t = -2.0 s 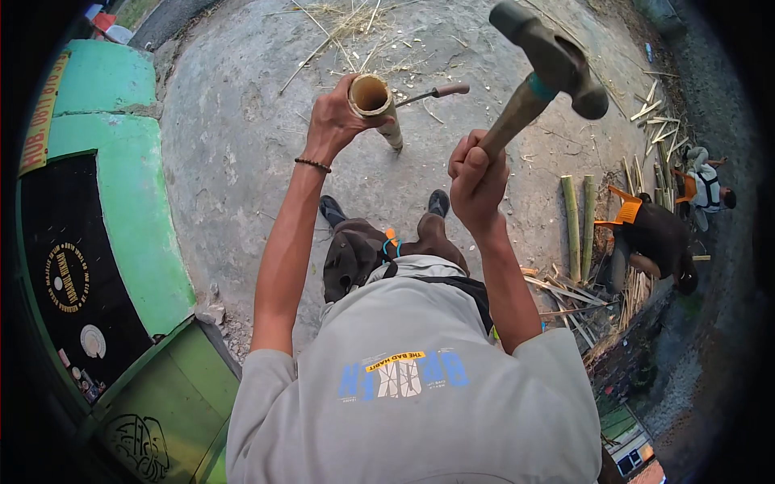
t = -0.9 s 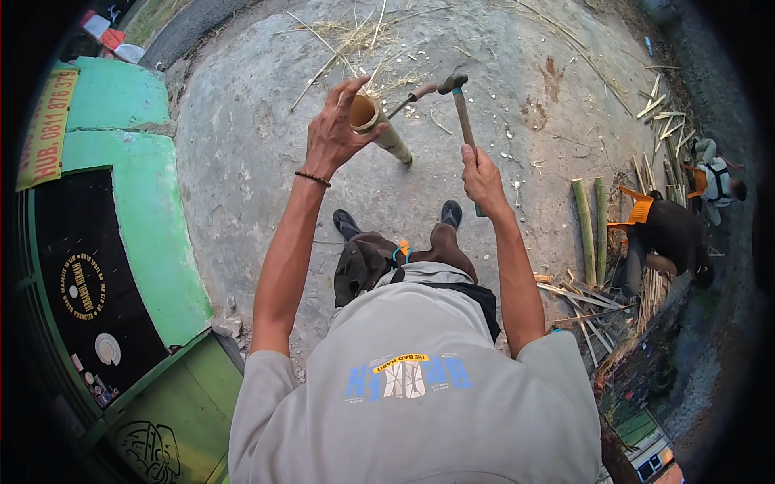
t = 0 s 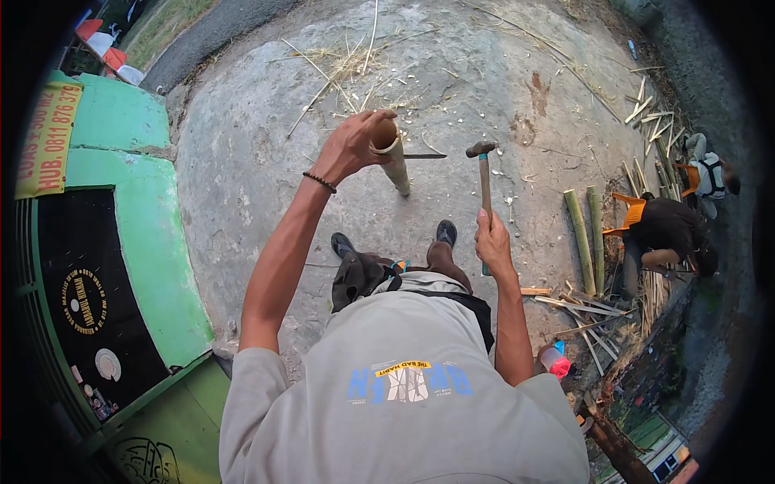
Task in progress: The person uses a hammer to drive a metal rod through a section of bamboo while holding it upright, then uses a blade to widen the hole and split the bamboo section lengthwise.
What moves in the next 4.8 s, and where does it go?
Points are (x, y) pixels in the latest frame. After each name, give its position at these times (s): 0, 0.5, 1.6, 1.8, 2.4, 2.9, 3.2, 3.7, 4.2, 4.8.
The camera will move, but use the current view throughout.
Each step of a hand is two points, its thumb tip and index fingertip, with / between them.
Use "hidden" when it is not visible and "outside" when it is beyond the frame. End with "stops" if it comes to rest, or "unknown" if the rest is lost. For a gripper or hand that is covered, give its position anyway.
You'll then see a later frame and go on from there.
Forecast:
ball-peen hammer with wooden and teal handle: (486, 194) (463, 174) (476, 159) (489, 115) (479, 129) (463, 136) (455, 105) (451, 109) (453, 125) (480, 141)
hollow green bamboo section: (392, 162) (410, 163) (419, 155) (411, 156) (401, 149) (393, 148) (389, 146) (388, 149) (383, 150) (381, 159)
machete with brown wooden handle: (406, 156) (429, 152) (404, 158) (396, 158) (389, 151) (381, 148) (374, 149) (373, 152) (367, 153) (362, 150)
left hand: (390, 159)/(394, 112) (434, 162)/(415, 115) (446, 136)/(420, 100) (437, 136)/(408, 102) (420, 134)/(386, 101) (402, 130)/(369, 98) (396, 132)/(364, 102) (401, 134)/(368, 101) (388, 133)/(355, 103) (375, 154)/(369, 107)
right hand: (481, 206)/(478, 221) (469, 200)/(477, 199) (478, 169)/(486, 173) (482, 148)/(489, 157) (452, 159)/(455, 166) (445, 158)/(446, 167) (452, 134)/(447, 151) (453, 141)/(450, 159) (448, 149)/(444, 168) (477, 158)/(471, 179)

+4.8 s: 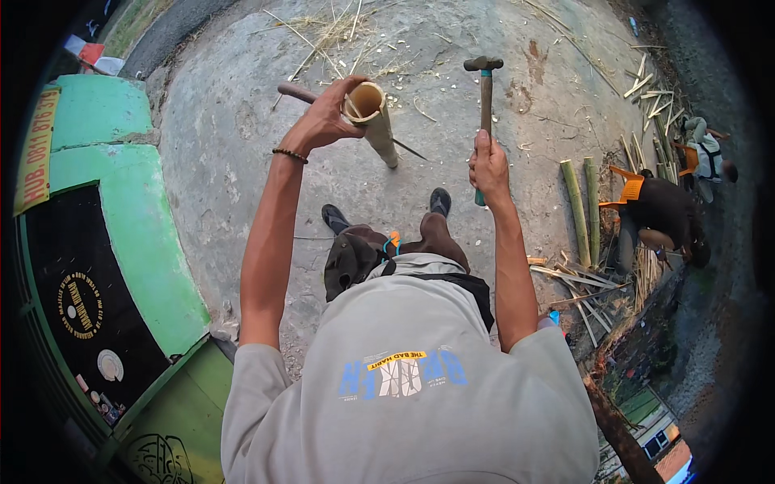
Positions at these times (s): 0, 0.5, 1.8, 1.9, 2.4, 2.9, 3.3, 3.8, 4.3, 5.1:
ball-peen hammer with wooden and teal handle: (486, 114) (451, 151) (436, 98) (435, 77) (411, 70) (430, 79) (405, 105) (412, 122) (406, 132) (444, 118)
machete with brown wooden handle: (357, 122) (360, 102) (401, 99) (397, 99) (389, 101) (384, 108) (392, 114) (391, 114) (394, 111) (383, 114)
left hand: (372, 126)/(364, 76) (375, 117)/(331, 90) (386, 103)/(370, 65) (384, 104)/(367, 66) (370, 105)/(353, 68) (368, 116)/(351, 77) (371, 120)/(356, 79) (367, 119)/(350, 78) (363, 121)/(349, 80) (357, 127)/(343, 88)
right hand: (482, 131)/(475, 153) (454, 169)/(457, 186) (441, 119)/(453, 125) (442, 107)/(452, 119) (423, 107)/(431, 125) (435, 117)/(436, 132) (418, 128)/(426, 140) (420, 143)/(428, 149) (413, 147)/(423, 157) (422, 142)/(421, 151)

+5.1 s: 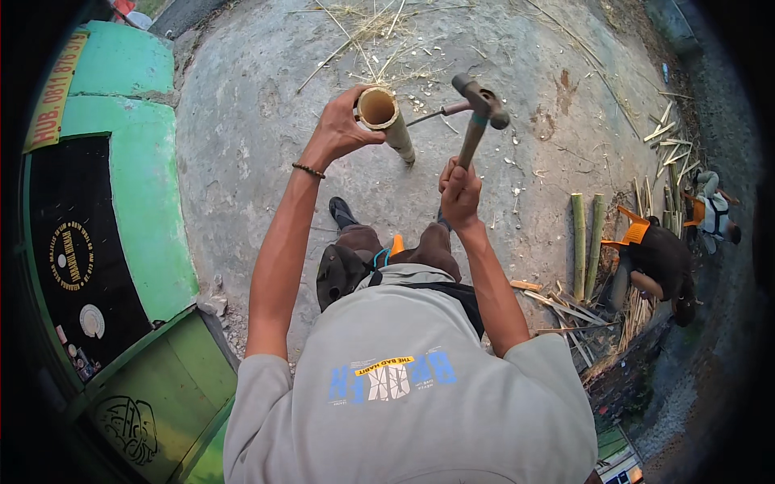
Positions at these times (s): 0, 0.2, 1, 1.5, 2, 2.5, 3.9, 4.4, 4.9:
ball-peen hammer with wooden and teal handle: (473, 136) (434, 137) (437, 135) (440, 130) (438, 131) (489, 172) (487, 239) (491, 234) (551, 167)
hollow green bamboo section: (394, 132) (396, 130) (396, 127) (396, 128) (400, 118) (399, 131) (389, 140) (379, 145) (391, 143)
machete with brown wooden handle: (415, 121) (411, 123) (415, 121) (415, 122) (420, 112) (415, 119) (391, 136) (379, 140) (391, 138)
left hand: (387, 130)/(379, 87) (382, 129)/(374, 89) (385, 127)/(377, 86) (386, 127)/(380, 85) (383, 127)/(378, 85) (400, 126)/(384, 84) (403, 90)/(362, 75) (383, 106)/(353, 75) (393, 107)/(365, 77)
right hand: (449, 156)/(445, 164) (440, 156)/(444, 167) (443, 158)/(443, 166) (445, 155)/(446, 169) (443, 144)/(439, 161) (488, 182)/(479, 190) (483, 242)/(488, 248) (487, 237)/(491, 241) (540, 191)/(532, 188)

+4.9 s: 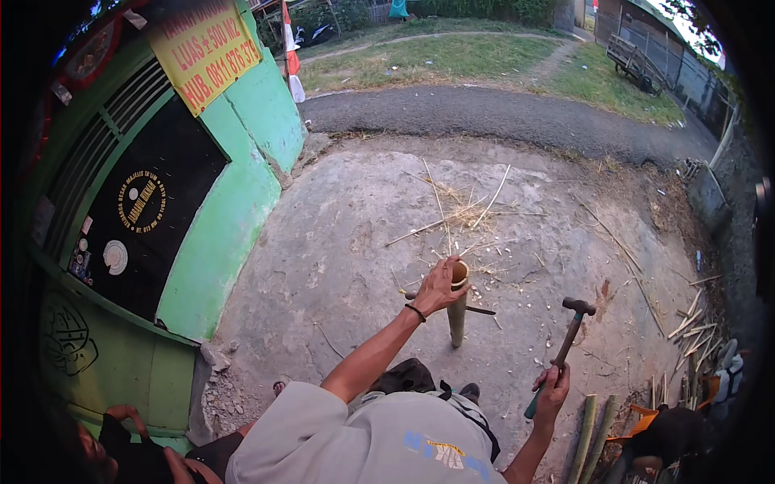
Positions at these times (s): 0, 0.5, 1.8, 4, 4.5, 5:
ball-peen hammer with wooden and teal handle: (566, 346) (564, 323) (537, 314) (516, 320) (514, 324) (505, 326)
hollow green bamboo section: (457, 310) (459, 315) (471, 307) (480, 299) (483, 298) (487, 299)
machete with brown wooden handle: (458, 306) (456, 305) (478, 309) (451, 302) (455, 302) (461, 302)
left hand: (468, 284)/(457, 256) (487, 282)/(473, 253) (483, 279)/(471, 264) (501, 268)/(485, 262) (503, 280)/(491, 268) (501, 277)/(490, 264)
right hand: (553, 363)/(549, 362) (561, 320)/(557, 314) (524, 322)/(538, 305) (519, 327)/(523, 337) (511, 328)/(511, 340) (500, 334)/(501, 346)

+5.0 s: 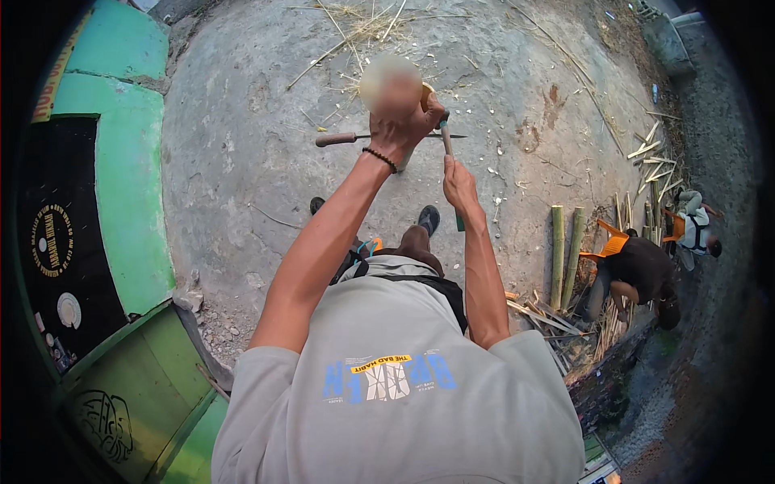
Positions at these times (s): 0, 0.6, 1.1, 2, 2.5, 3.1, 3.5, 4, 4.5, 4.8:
ball-peen hammer with wooden and teal handle: (448, 146) (452, 122) (441, 135) (433, 141) (447, 148) (432, 167) (491, 150) (479, 142) (469, 157) (445, 140)
hollow green bamboo section: (414, 123) (404, 130) (404, 124) (391, 138) (390, 139) (401, 138) (399, 129) (390, 129) (396, 133) (389, 139)
machete with brown wooden handle: (380, 136) (374, 137) (373, 136) (359, 134) (357, 136) (368, 137) (365, 139) (364, 137) (365, 138) (362, 143)
left hand: (428, 91)/(407, 76) (431, 90)/(406, 78) (426, 90)/(405, 75) (405, 83)/(381, 70) (408, 89)/(381, 75) (421, 104)/(395, 88) (418, 100)/(394, 82) (402, 86)/(374, 74) (414, 95)/(387, 79) (398, 98)/(369, 84)
right hand: (444, 157)/(449, 171) (453, 137)/(451, 154) (439, 144)/(437, 164) (436, 153)/(440, 162) (437, 165)/(436, 174) (427, 165)/(430, 174) (455, 161)/(441, 169) (456, 159)/(442, 169) (443, 165)/(433, 178) (440, 158)/(433, 175)

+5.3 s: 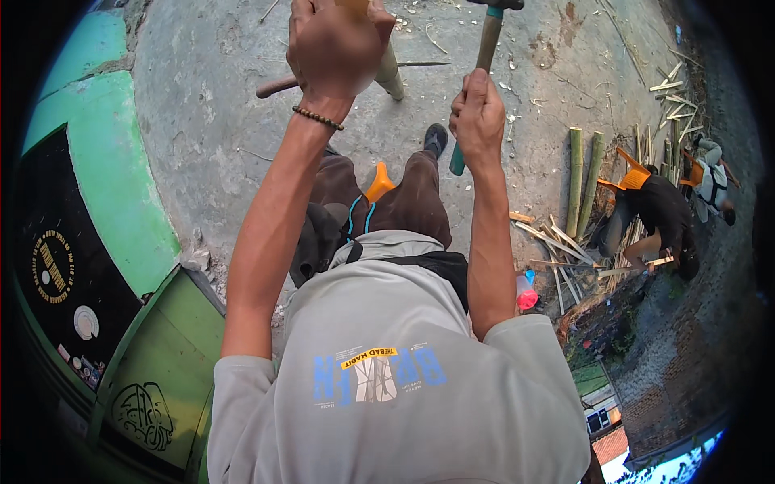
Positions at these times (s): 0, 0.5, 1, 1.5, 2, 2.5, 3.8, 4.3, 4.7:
ball-peen hammer with wooden and teal handle: (486, 54) (471, 85) (529, 154) (486, 118) (474, 43) outside (482, 50) (476, 47) outside
hollow green bamboo section: (383, 60) (400, 56) (415, 63) (418, 65) (402, 43) (413, 30) (438, 21) (424, 20) (405, 27)
machete with brown wooden handle: (345, 73) (366, 63) (419, 34) (444, 21) (441, 20) (443, 15) (443, 22) (430, 21) (431, 27)
left hand: (380, 7)/outside (420, 21)/outside (373, 87)/(426, 48) (424, 86)/(439, 32) (418, 53)/outside (439, 34)/outside (457, 24)/outside (456, 13)/outside (420, 11)/outside
right hand: (479, 72)/(459, 95) (465, 102)/(455, 122) (523, 154)/(513, 166) (479, 125)/(482, 130) (480, 66)/(489, 59) (487, 27)/(498, 29) (482, 59)/(493, 64) (481, 56)/(489, 61) (495, 14)/(500, 18)

